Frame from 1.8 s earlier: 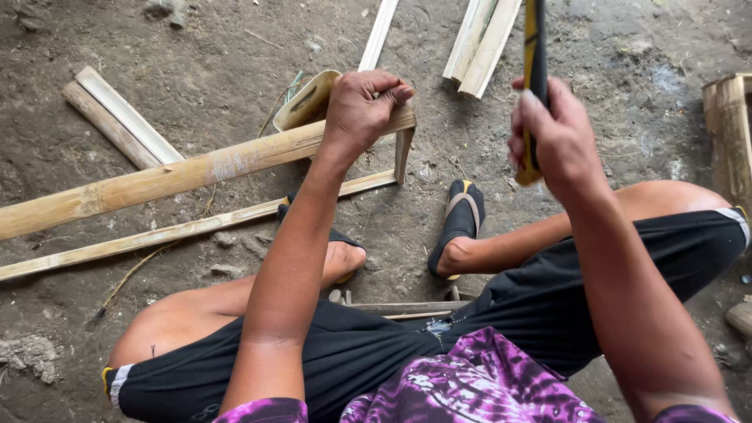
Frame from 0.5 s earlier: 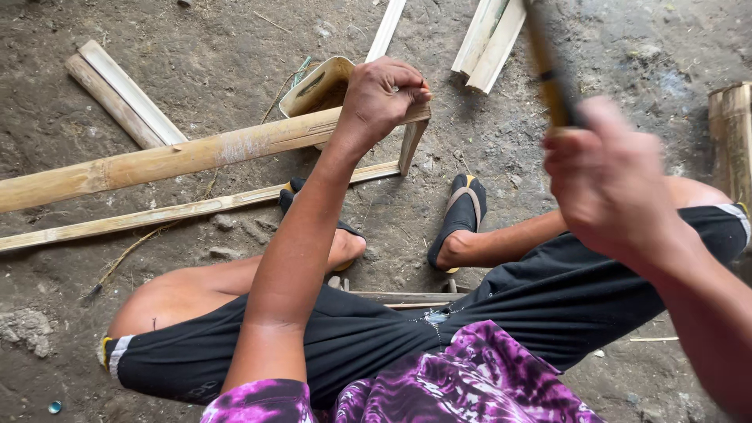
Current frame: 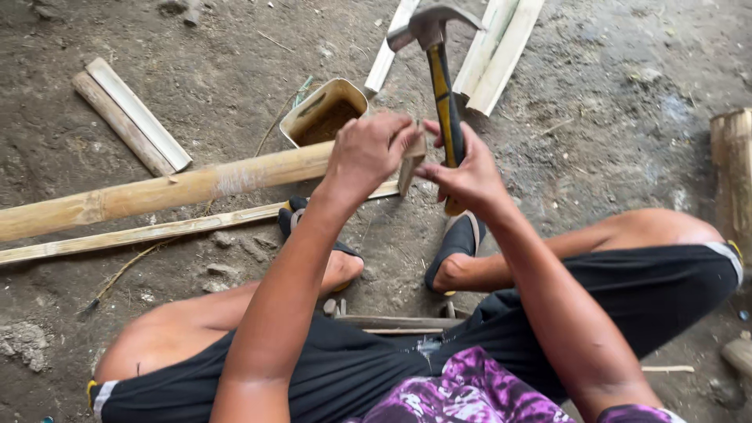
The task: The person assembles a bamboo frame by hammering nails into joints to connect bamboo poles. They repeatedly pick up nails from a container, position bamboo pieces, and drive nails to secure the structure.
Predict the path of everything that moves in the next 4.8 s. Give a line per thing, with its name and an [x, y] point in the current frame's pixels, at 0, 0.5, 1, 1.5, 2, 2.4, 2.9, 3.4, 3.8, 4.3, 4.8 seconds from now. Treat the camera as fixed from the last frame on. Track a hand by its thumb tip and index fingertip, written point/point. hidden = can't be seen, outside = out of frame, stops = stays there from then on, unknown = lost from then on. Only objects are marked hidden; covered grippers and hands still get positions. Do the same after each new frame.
claw hammer with yellow and black handle: [442, 88] [441, 95] [438, 99] [464, 102] [511, 107] [513, 101] [516, 86] [599, 60] [610, 60] [464, 56] [439, 51]
bamboo slat frame: [211, 184] [240, 181] [250, 172] [240, 175] [221, 175] [218, 175] [217, 173] [217, 180] [219, 176] [217, 159] [226, 145]
left hand: [419, 134]/[408, 126] [425, 164]/[412, 121] [426, 164]/[415, 123] [433, 158]/[416, 116] [433, 152]/[418, 115] [433, 151]/[418, 113] [429, 151]/[412, 121] [430, 156]/[403, 83] [429, 154]/[402, 79] [398, 100]/[395, 82] [351, 114]/[351, 111]
right hand: [418, 167]/[432, 126] [415, 166]/[434, 153] [416, 167]/[424, 151] [463, 163]/[474, 167] [564, 170]/[588, 186] [549, 147]/[570, 169] [559, 140]/[571, 157] [583, 140]/[577, 166] [586, 132]/[573, 165] [453, 98]/[464, 111] [427, 85]/[435, 107]

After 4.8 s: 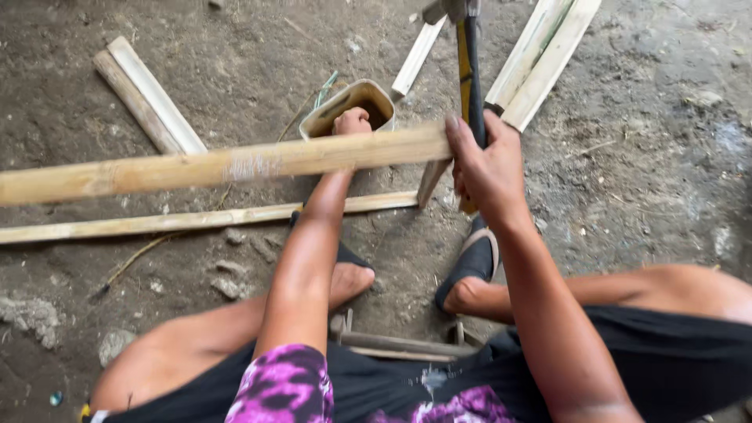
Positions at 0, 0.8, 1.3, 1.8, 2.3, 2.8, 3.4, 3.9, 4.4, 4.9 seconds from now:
claw hammer with yellow and black handle: [469, 82] [469, 67] [474, 89] [539, 155] [552, 172] [520, 199] [547, 160] outside outside [594, 164]
bamboo slat frame: [223, 166] [224, 149] [196, 181] [197, 173] [194, 168] [197, 167] [198, 171] [201, 168] [202, 157] [196, 164]
left hand: [365, 121]/[365, 116] [365, 117]/[366, 117] [440, 158]/[442, 146] [447, 119]/[449, 109] [447, 123]/[450, 113] [450, 121]/[450, 118] [441, 159]/[431, 117] [374, 136]/[384, 135] [370, 131]/[379, 136] [378, 136]/[387, 137]
right hand: [450, 118]/[457, 142] [451, 97]/[454, 122] [455, 113]/[458, 134] [524, 220]/[530, 180] [541, 256]/[536, 247] [540, 252]/[551, 257] [582, 244]/[575, 256] [701, 282]/[635, 283] [633, 243]/[605, 260] [595, 256]/[582, 263]

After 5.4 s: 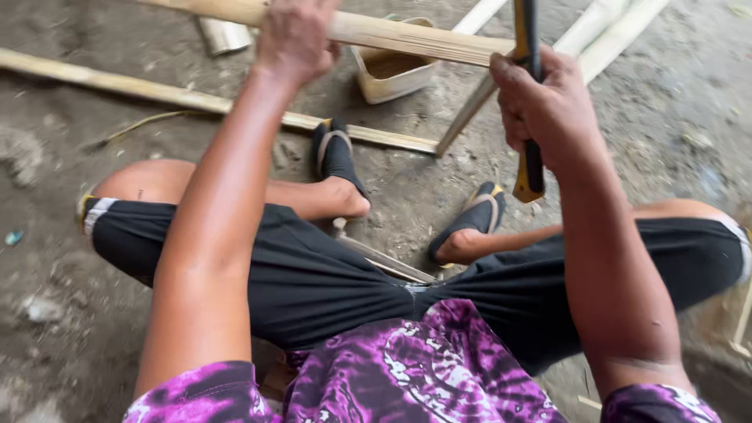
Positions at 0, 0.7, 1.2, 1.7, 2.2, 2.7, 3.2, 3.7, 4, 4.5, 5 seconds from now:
claw hammer with yellow and black handle: [528, 53] [628, 75] [612, 82] [662, 119] [643, 89] [652, 123] [543, 88] [553, 90] [560, 84] [561, 89] [554, 104]
bamboo slat frame: [253, 14] [352, 43] [445, 45] [516, 66] [561, 87] [573, 88] [642, 98] [633, 107] [625, 96] [623, 89] [616, 80]
left hand: [332, 47]/[326, 19] [465, 72]/[489, 26] [410, 53]/[413, 47] [378, 48]/[382, 30] [421, 18]/outside [420, 36]/[434, 37] [489, 35]/[498, 46] [444, 63]/[469, 82] [448, 81]/[467, 88] [456, 86]/[473, 94] [414, 100]/[410, 96]
right hand: [492, 80]/[502, 100] [599, 64]/[595, 66] [598, 73]/[595, 68] [724, 83]/[708, 83] [603, 82]/[619, 76] [676, 86]/[701, 74] [552, 103]/[554, 67] [526, 105]/[519, 88] [536, 106]/[534, 82] [539, 110]/[537, 83] [532, 109]/[545, 81]

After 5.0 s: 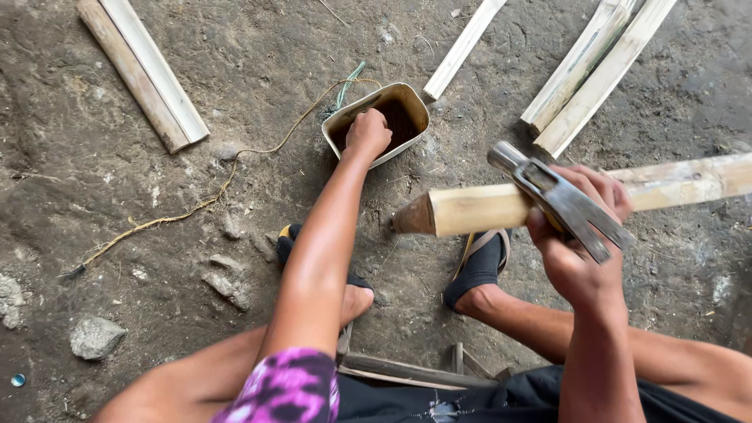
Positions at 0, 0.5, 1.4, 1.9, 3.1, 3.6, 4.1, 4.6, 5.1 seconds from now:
claw hammer with yellow and black handle: [557, 209] [556, 205] [549, 170] [547, 165] outside [532, 182] [560, 166] [536, 158] [501, 136]
bamboo slat frame: [640, 188] [644, 180] [683, 220] [687, 207] [643, 219] [677, 240] [664, 188] [684, 182] [660, 194]
small metal nail: hidden hidden [432, 192] [445, 178] [443, 191] [463, 187] stops
left hand: [390, 131]/[385, 124] [390, 117]/[387, 123] [452, 173]/[447, 165] [451, 179]/[450, 157] [444, 178]/[447, 160] [423, 176]/[438, 164] [471, 138]/[479, 145] [456, 153]/[451, 140] [427, 150]/[454, 161]
right hand: [529, 214]/[543, 176] [524, 210]/[539, 172] [528, 195]/[520, 170] [536, 194]/[529, 177] [693, 381]/[642, 358] [494, 197]/[517, 177] [526, 178]/[546, 156] [517, 185]/[544, 167] [500, 180]/[527, 180]

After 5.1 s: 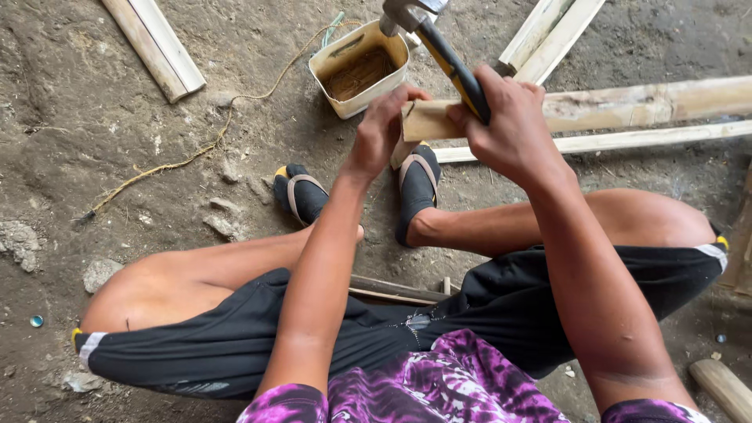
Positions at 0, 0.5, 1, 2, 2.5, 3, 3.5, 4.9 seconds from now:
claw hammer with yellow and black handle: [452, 68] [466, 61] [468, 67] [470, 38] [502, 116] [488, 127] [481, 118] [636, 69]
bamboo slat frame: [593, 109] [590, 112] [580, 106] [601, 95] [621, 102] [614, 103] [632, 108] [601, 98]
left hand: [392, 92]/[419, 104] [407, 125]/[429, 117] [413, 127]/[431, 120] [453, 103]/[429, 73] [437, 93]/[426, 87] [433, 95]/[424, 86] [438, 96]/[427, 85] [441, 85]/[427, 76]
right hand: [455, 110]/[479, 108] [472, 115]/[491, 107] [467, 115]/[488, 105] [463, 90]/[484, 80] [517, 183]/[501, 157] [512, 188]/[487, 185] [494, 182]/[524, 185] [558, 163]/[551, 170]

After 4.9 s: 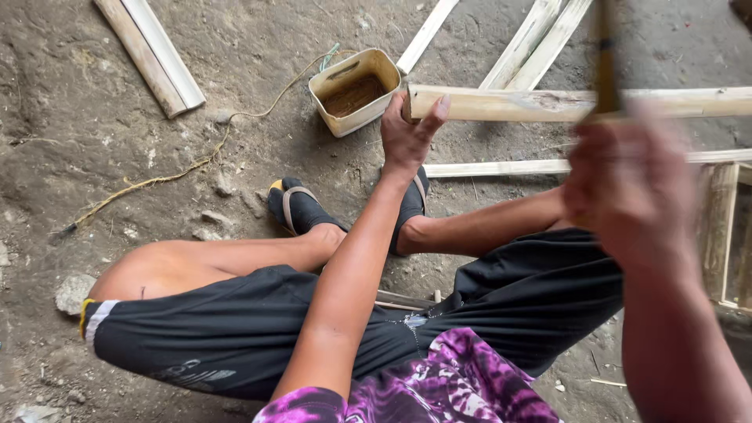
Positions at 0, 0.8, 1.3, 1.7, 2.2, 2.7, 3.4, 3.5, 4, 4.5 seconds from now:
claw hammer with yellow and black handle: [606, 65] [638, 82] [472, 27] outside outside outside [492, 12] [490, 13] [503, 20] [536, 97]
bamboo slat frame: [576, 106] [586, 112] [594, 102] [586, 89] [586, 89] [586, 89] [626, 96] [623, 97] [604, 99] [624, 100]
left hand: [444, 92]/[429, 89] [459, 104]/[439, 98] [387, 92]/[397, 85] [376, 96]/[375, 95] [380, 99]/[371, 95] [408, 43]/[412, 29] [452, 70]/[452, 57] [451, 70]/[451, 60] [448, 84]/[453, 71] [448, 79]/[452, 66]
right hand: [551, 144]/[544, 156] [581, 142]/[566, 154] [471, 57]/[479, 76] [483, 36]/[468, 53] [498, 23]/[475, 34] [497, 5]/[474, 21] [493, 8]/[474, 26] [493, 10]/[474, 27] [502, 24]/[489, 47] [563, 163]/[558, 176]

